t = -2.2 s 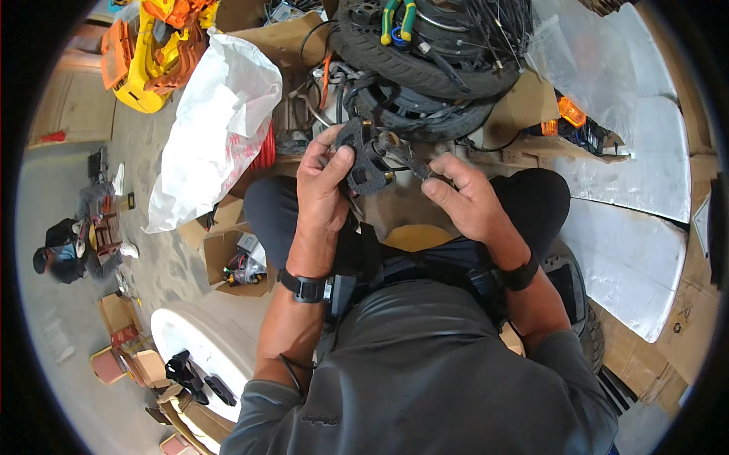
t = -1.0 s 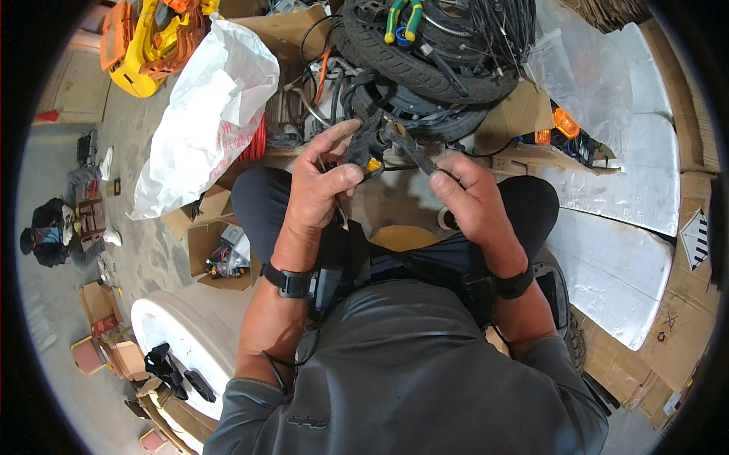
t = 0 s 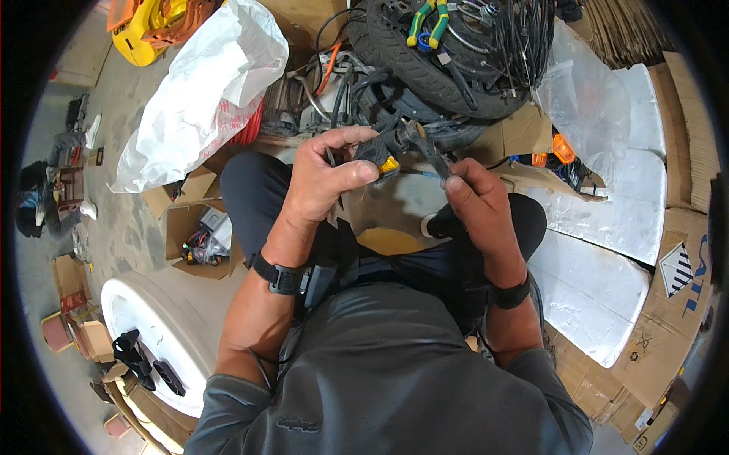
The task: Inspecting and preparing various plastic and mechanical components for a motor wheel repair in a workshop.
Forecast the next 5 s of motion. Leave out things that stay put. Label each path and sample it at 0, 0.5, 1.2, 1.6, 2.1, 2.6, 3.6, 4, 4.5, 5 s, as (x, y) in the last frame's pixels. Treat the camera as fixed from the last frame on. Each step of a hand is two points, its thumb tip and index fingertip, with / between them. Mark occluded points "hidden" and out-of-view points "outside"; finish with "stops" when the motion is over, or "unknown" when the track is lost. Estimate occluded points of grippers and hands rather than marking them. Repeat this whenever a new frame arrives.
black pedal with metal crank arm: (396, 143) (394, 142) (418, 134) (424, 137) (435, 138) (424, 131) (427, 140) (448, 136) (460, 129) (463, 130)
flat black metal wrench: (335, 182) (335, 175) (340, 170) (343, 182) (350, 182) (360, 194) (398, 181) (401, 177) (406, 174) (394, 164)
left hand: (374, 171)/(372, 138) (379, 179)/(372, 132) (402, 180)/(366, 101) (335, 123)/(359, 103) (326, 117)/(373, 112) (367, 129)/(400, 144) (374, 126)/(386, 117) (400, 174)/(391, 141) (401, 178)/(398, 135) (386, 170)/(381, 125)
right hand: (448, 182)/(447, 188) (447, 185)/(447, 187) (454, 181)/(433, 183) (459, 181)/(438, 185) (464, 180)/(443, 183) (462, 176)/(439, 184) (408, 198)/(411, 185) (428, 186)/(436, 179) (436, 183)/(442, 179) (442, 178)/(442, 174)

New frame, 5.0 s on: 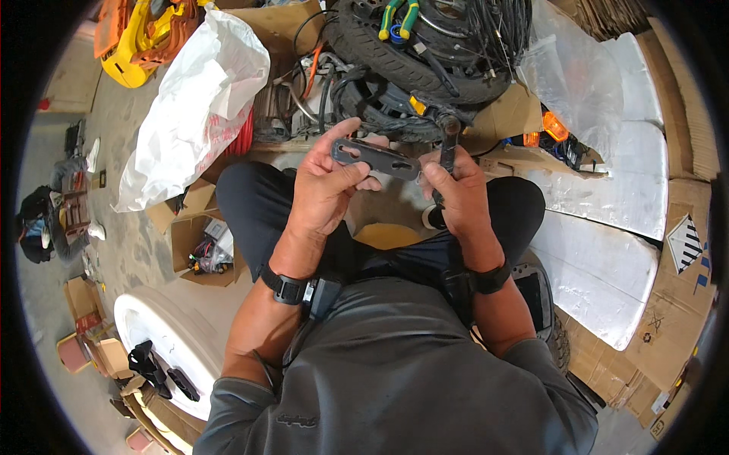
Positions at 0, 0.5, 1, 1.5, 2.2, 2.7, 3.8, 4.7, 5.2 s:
black pedal with metal crank arm: (442, 117) (453, 111) (450, 111) (447, 111) (449, 114) (444, 114) (429, 123) (435, 104) (422, 115)
flat black metal wrench: (375, 159) (389, 160) (383, 162) (391, 173) (393, 178) (390, 174) (395, 185) (386, 170) (386, 180)
left hand: (367, 165)/(359, 122) (362, 164)/(363, 135) (353, 159)/(353, 147) (362, 173)/(362, 156) (385, 202)/(382, 160) (380, 197)/(379, 156) (392, 200)/(391, 179) (379, 184)/(378, 176) (391, 191)/(390, 188)
right hand: (426, 167)/(426, 164) (430, 167)/(436, 160) (429, 174)/(431, 157) (420, 179)/(429, 154) (418, 195)/(428, 155) (418, 193)/(427, 151) (417, 190)/(429, 157) (414, 164)/(425, 143) (402, 174)/(413, 149)

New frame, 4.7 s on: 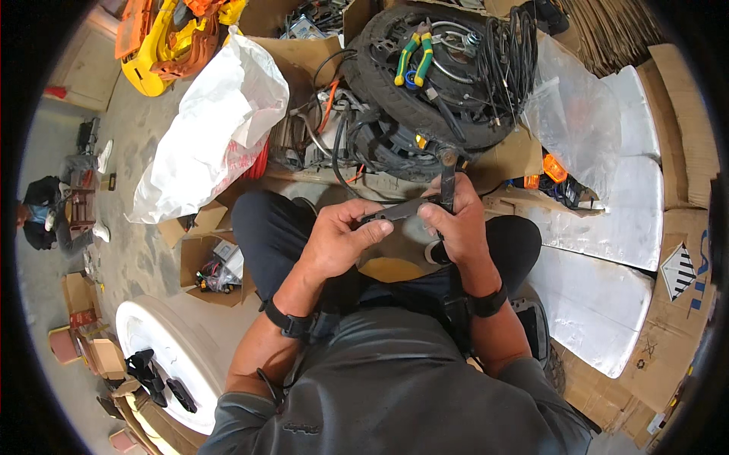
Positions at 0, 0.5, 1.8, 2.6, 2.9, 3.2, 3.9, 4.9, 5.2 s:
black pedal with metal crank arm: (443, 151) (431, 161) (395, 157) (379, 173) (386, 182) (385, 188) (369, 198) (366, 189) (367, 191)
flat black metal wrench: (395, 212) (395, 221) (377, 216) hidden hidden hidden hidden (318, 184) (322, 177)
left hand: (389, 226)/(388, 217) (399, 231)/(398, 228) (342, 199)/(352, 203) (349, 205)/(342, 191) (360, 193)/(347, 180) (375, 206)/(364, 193) (370, 211)/(360, 205) (348, 180)/(344, 176) (351, 182)/(344, 174)
right hand: (422, 208)/(433, 187) (410, 216)/(421, 193) (414, 178)/(426, 187) (412, 172)/(407, 172) (422, 171)/(415, 171) (412, 184)/(416, 189) (407, 206)/(405, 206) (393, 182)/(395, 191) (392, 194)/(388, 193)

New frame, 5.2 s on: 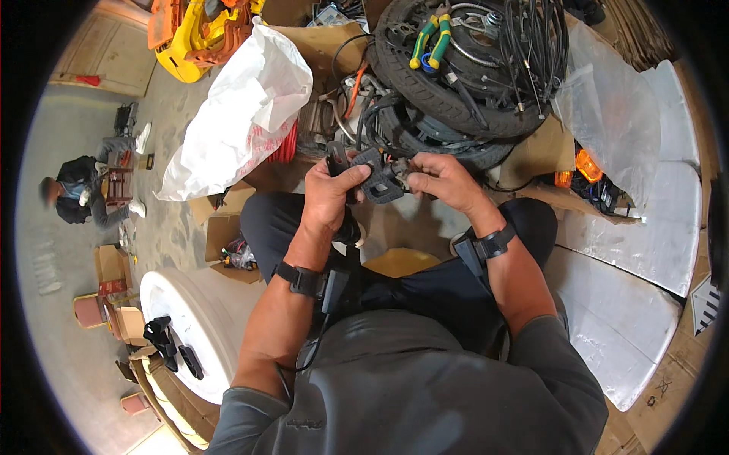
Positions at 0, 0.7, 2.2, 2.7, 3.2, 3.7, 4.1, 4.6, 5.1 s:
black pedal with metal crank arm: (383, 177) (392, 192) (394, 168) stops
flat black metal wrench: (336, 162) (355, 179) (364, 166) (369, 173) (372, 175) (375, 171) stops
left hand: (365, 167)/(359, 158) (380, 187)/(374, 174) (368, 168)/(378, 154) (373, 174)/(379, 161) (380, 184)/(388, 161) (386, 187)/(391, 156) (395, 188)/(388, 150) (392, 191)/(385, 151) (391, 184)/(387, 153)
right hand: (408, 181)/(406, 180) (404, 178)/(400, 169) (403, 175)/(401, 169) (405, 177)/(402, 172) (408, 178)/(401, 171) (411, 173)/(400, 168) stops

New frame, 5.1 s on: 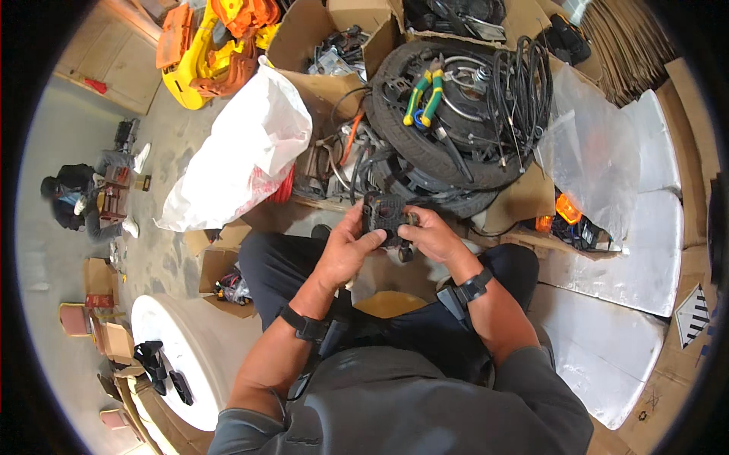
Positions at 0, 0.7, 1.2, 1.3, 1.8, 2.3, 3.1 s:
black pedal with metal crank arm: (391, 220) (392, 214) (388, 221) (385, 222) (365, 212) (367, 237) (342, 195)
flat black metal wrench: (368, 216) (365, 212) (358, 218) (356, 218) (337, 198) (344, 221) (306, 180)
left hand: (383, 233)/(380, 203) (384, 229)/(376, 208) (385, 231)/(373, 211) (383, 231)/(373, 211) (360, 214)/(353, 199) (361, 236)/(356, 227) (341, 198)/(331, 178)
right hand: (398, 229)/(388, 215) (401, 222)/(391, 212) (396, 229)/(386, 215) (394, 231)/(384, 218) (391, 224)/(385, 211) (404, 203)/(396, 196) (393, 267)/(363, 245)

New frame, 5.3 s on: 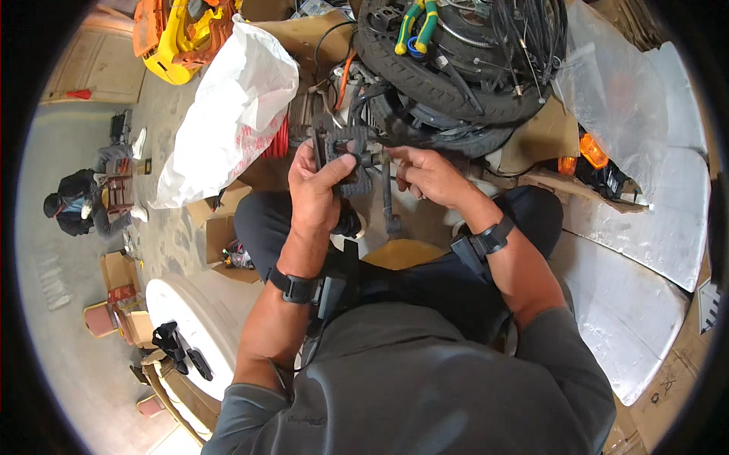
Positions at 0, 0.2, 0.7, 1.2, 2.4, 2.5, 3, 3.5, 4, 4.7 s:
black pedal with metal crank arm: (357, 159) (335, 146) (348, 155) (334, 152) (358, 155) (353, 164) (347, 165) (350, 158) (351, 162) (341, 167)
flat black metal wrench: (319, 148) (292, 139) (309, 145) (294, 149) (318, 146) (314, 154) (315, 154) (309, 149) (317, 153) (303, 156)
left hand: (351, 158)/(341, 138) (328, 144)/(315, 131) (344, 157)/(333, 138) (329, 152)/(310, 141) (350, 159)/(337, 142) (345, 162)/(336, 146) (347, 166)/(330, 149) (339, 156)/(327, 142) (347, 163)/(335, 148) (334, 163)/(323, 151)
right hand: (401, 174)/(382, 158) (394, 195)/(374, 186) (398, 170)/(378, 150) (401, 211)/(376, 200) (407, 173)/(387, 148) (405, 174)/(386, 152) (403, 192)/(376, 175) (402, 201)/(380, 193) (407, 175)/(385, 147) (401, 201)/(381, 196)

